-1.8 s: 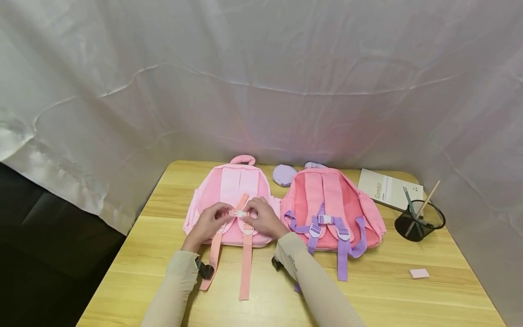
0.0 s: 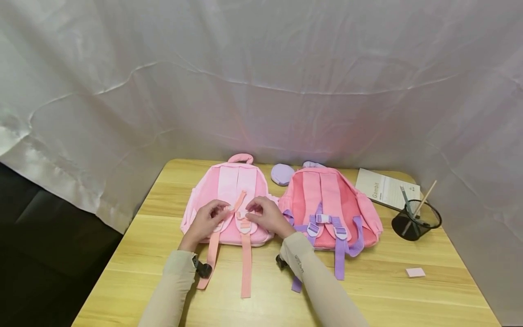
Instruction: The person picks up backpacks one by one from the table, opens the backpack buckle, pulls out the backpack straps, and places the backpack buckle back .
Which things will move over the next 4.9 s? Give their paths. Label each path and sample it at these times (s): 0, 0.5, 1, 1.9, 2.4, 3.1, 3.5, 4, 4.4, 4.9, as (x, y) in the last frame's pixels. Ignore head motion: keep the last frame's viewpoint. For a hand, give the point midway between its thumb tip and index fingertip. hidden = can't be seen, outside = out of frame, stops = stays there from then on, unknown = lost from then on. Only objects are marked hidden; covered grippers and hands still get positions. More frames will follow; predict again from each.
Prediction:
right hand: (248, 212) (240, 205) (239, 208) (238, 211) (239, 210) (234, 211) stops

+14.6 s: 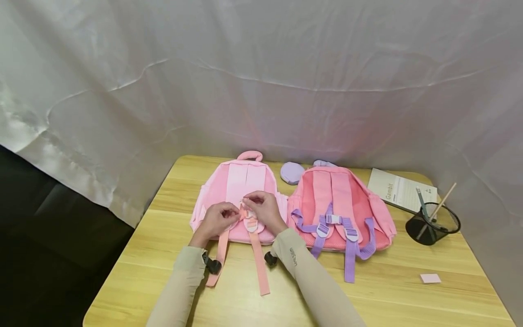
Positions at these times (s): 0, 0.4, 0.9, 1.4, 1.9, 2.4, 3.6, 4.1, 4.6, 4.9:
left hand: (241, 215) (241, 211) (239, 203) (235, 203) (234, 202) (235, 203) (239, 206) (240, 208) (243, 215) (243, 215)

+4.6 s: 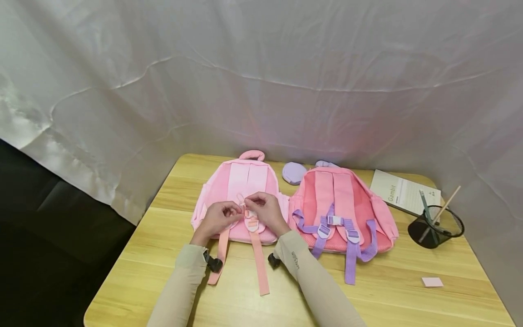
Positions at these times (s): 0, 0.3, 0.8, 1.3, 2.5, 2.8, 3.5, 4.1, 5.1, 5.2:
pale pink plastic buckle: (244, 203) (244, 203) (244, 203) (244, 203) (246, 201) (246, 199) (247, 199) (247, 200) (251, 194) (253, 192)
right hand: (247, 200) (247, 201) (248, 200) (248, 201) (248, 202) (250, 200) (251, 200) (249, 200) (253, 194) (256, 192)

